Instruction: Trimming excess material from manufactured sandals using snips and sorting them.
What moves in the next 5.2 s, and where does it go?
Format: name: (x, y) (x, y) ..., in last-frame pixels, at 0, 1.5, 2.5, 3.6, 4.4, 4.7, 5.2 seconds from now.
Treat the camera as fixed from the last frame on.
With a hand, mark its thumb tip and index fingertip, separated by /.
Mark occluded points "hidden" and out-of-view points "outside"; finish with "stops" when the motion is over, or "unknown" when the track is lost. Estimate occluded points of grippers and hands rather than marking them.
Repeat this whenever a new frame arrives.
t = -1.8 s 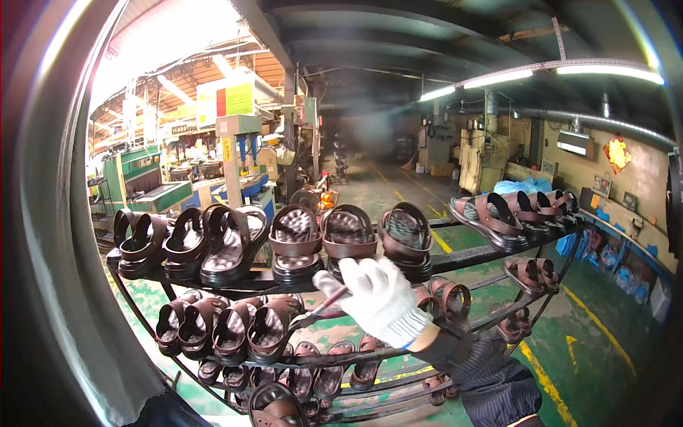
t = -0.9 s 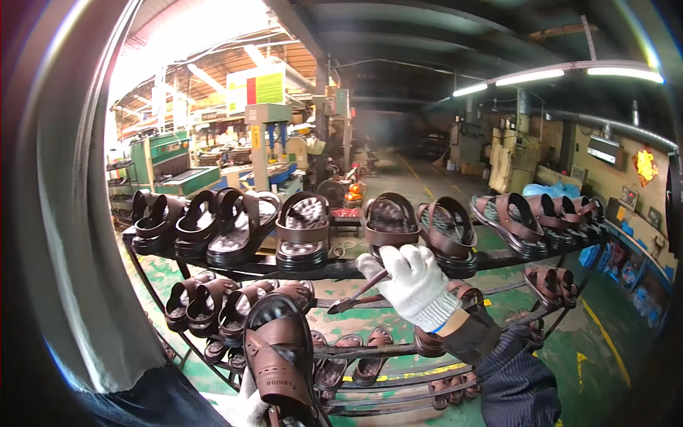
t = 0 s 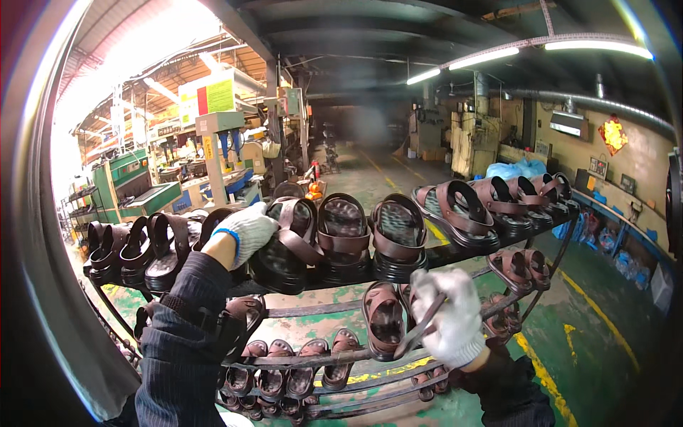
red-handled metal snips: (420, 326) (384, 286) (324, 330) (471, 280) (340, 301) (382, 310) (438, 309)
brown sandal with lettered strap: (286, 243) (191, 277) (144, 293) (310, 237) (247, 235) (325, 230) (333, 233)
brown sandal with heel strap: (341, 237) (341, 237) (341, 237) (341, 237) (351, 227) (383, 225) (394, 229)
brown sandal with heel strap: (398, 237) (402, 224) (334, 204) hidden (247, 228) stops
left hand: (274, 223)/(271, 218) (162, 291)/(143, 249) (114, 304)/(103, 272) (271, 233)/(260, 185) (208, 217)/(209, 191) (315, 196)/(303, 190) (321, 210)/(314, 197)
right hand: (419, 302)/(421, 286) (397, 266)/(418, 262) (321, 283)/(313, 269) (447, 295)/(447, 273) (355, 271)/(359, 254) (400, 269)/(405, 259) (446, 301)/(446, 287)

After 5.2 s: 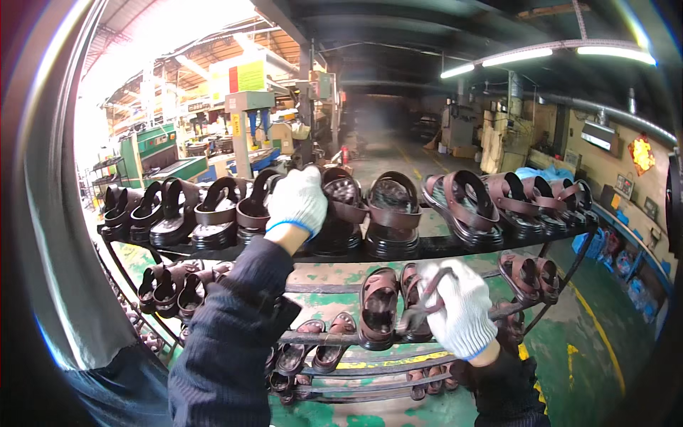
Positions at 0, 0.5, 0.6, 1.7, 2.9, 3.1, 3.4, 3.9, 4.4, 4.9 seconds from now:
red-handled metal snips: (423, 299) (373, 397) (369, 390) (575, 278) (568, 244) (571, 245) (576, 245) stops
brown sandal with lettered strap: (337, 211) (420, 210) stops
brown sandal with heel strap: (393, 213) (393, 213) (393, 213) (464, 207) (475, 211) (477, 211) (477, 211) (500, 208) stops
brown sandal with heel strap: (462, 207) (462, 207) (462, 207) (462, 207) (462, 207) (462, 207) (462, 207) (462, 207) (501, 161) (449, 202)
brown sandal with heel strap: (514, 204) (514, 204) (514, 204) (514, 204) (547, 210) (551, 209) stops
left hand: (323, 186)/(319, 174) (379, 382)/(385, 369) (363, 378)/(371, 371) (467, 262)/(485, 219) (480, 257)/(494, 224) (480, 258)/(496, 223) (475, 259)/(493, 223) (526, 246)/(538, 204) (524, 228)/(550, 191) (472, 259)/(493, 227)
right hand: (433, 292)/(434, 278) (361, 408)/(357, 401) (356, 402)/(347, 387) (553, 291)/(559, 272) (558, 248)/(558, 227) (560, 245)/(561, 225) (563, 246)/(566, 225) stops

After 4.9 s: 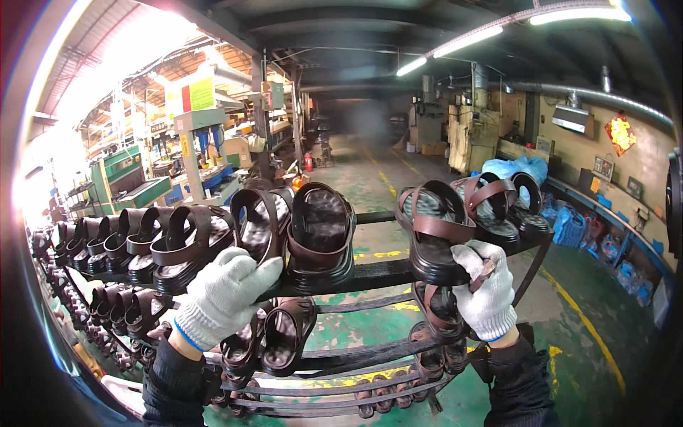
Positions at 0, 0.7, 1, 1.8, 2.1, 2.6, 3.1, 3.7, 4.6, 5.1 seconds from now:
red-handled metal snips: (481, 276) (457, 279) (450, 281) (508, 335) (516, 327) (512, 323) (498, 346) (189, 422) outside outside
brown sandal with heel strap: (259, 230) (254, 235) (256, 232) (254, 242) (254, 242) (254, 242) (254, 242) hidden hidden hidden
left hand: (260, 305)/(278, 268) (258, 296)/(265, 267) (277, 304)/(257, 264) (395, 324)/(401, 311) (396, 338)/(406, 318) (416, 334)/(424, 311) (312, 408)/(314, 401) unknown
right hand: (465, 281)/(456, 252) (452, 279)/(443, 255) (442, 283)/(448, 249) (494, 324)/(494, 312) (496, 321)/(501, 305) (487, 318)/(492, 301) (464, 335)/(472, 323) outside/(184, 425) outside outside

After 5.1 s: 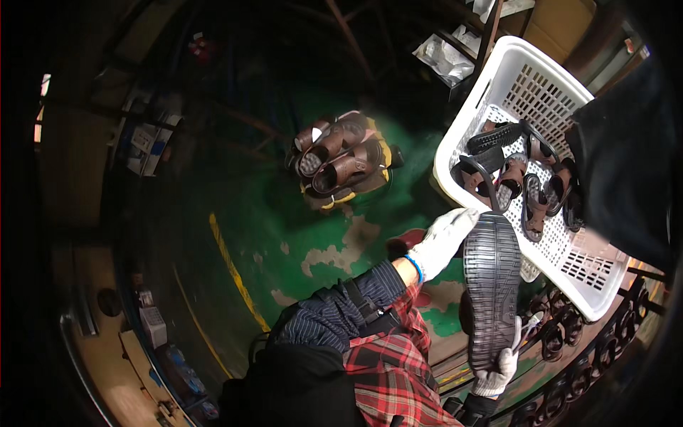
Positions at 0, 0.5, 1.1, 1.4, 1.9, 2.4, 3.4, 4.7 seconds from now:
red-handled metal snips: (525, 335) hidden hidden hidden hidden hidden (402, 270) (400, 280)
black-soled brown sandal: (492, 288) (578, 248) hidden hidden hidden hidden hidden hidden
brown sandal with white stuffing: (312, 136) (312, 136) (309, 144) (319, 143) (301, 157) (294, 157) (359, 189) (362, 264)
left hand: (477, 219)/(481, 219) (302, 184)/(295, 182) (308, 185)/(304, 175) (318, 176)/(310, 166) (298, 187)/(301, 187) (285, 191)/(290, 189) (315, 237)/(329, 218) (352, 275)/(361, 255)
right hand: (512, 350)/(517, 320) (576, 287)/(574, 277) (549, 199)/(543, 199) (577, 196)/(570, 197) (553, 216)/(550, 220) (486, 273)/(496, 267) (368, 276)/(386, 260) (367, 296)/(382, 271)

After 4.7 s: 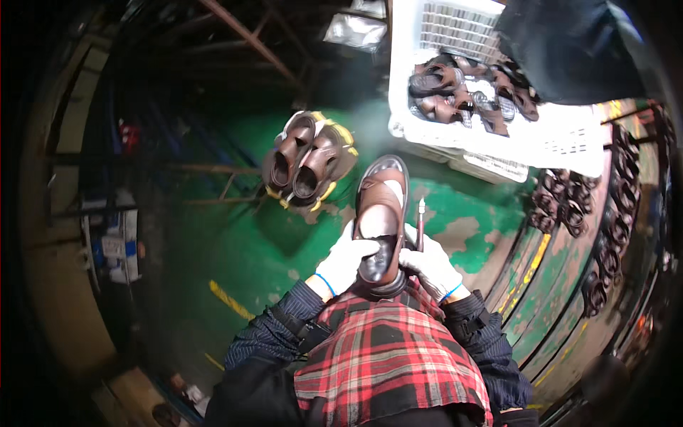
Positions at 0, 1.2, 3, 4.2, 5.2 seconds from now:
red-handled metal snips: (420, 224) (408, 204) (555, 146) hidden (627, 226)
brown sandal with white stuffing: (381, 224) (274, 195) hidden hidden hidden
brown cross-strap sandal: hidden hidden (479, 93) (590, 168) (608, 185)
left hand: (375, 245)/(370, 226) (271, 200)/(275, 193) (475, 92)/(474, 81) (593, 154)/(597, 155) (602, 170)/(602, 174)
right hand: (401, 254)/(398, 227) (385, 219)/(401, 211) (551, 150)/(555, 148) (591, 174)/(582, 157) (619, 214)/(628, 208)

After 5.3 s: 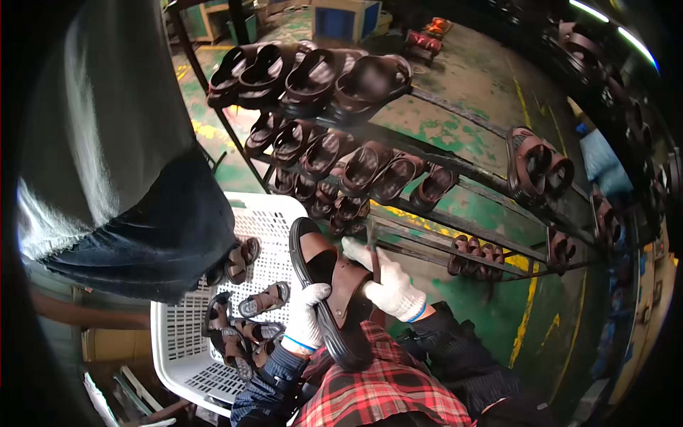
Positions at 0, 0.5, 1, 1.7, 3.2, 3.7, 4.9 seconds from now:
red-handled metal snips: (374, 254) (414, 275) hidden hidden hidden hidden hidden
brown cross-strap sandal: (331, 290) (359, 276) (539, 256) (495, 140) hidden hidden hidden
brown sandal with ridged black sole: hidden hidden hidden hidden (298, 231) (331, 228) (449, 310)
left hand: (312, 288)/(316, 278) (351, 292)/(361, 254) (513, 200)/(496, 169) (392, 275)/(369, 261) (265, 295)/(280, 289) (302, 287)/(302, 276) (434, 314)/(431, 311)
right hand: (360, 289)/(351, 255) (402, 310)/(393, 277) (545, 290)/(539, 276) (508, 171)/(506, 162) (314, 248)/(297, 258) (350, 248)/(316, 261) (459, 337)/(456, 333)

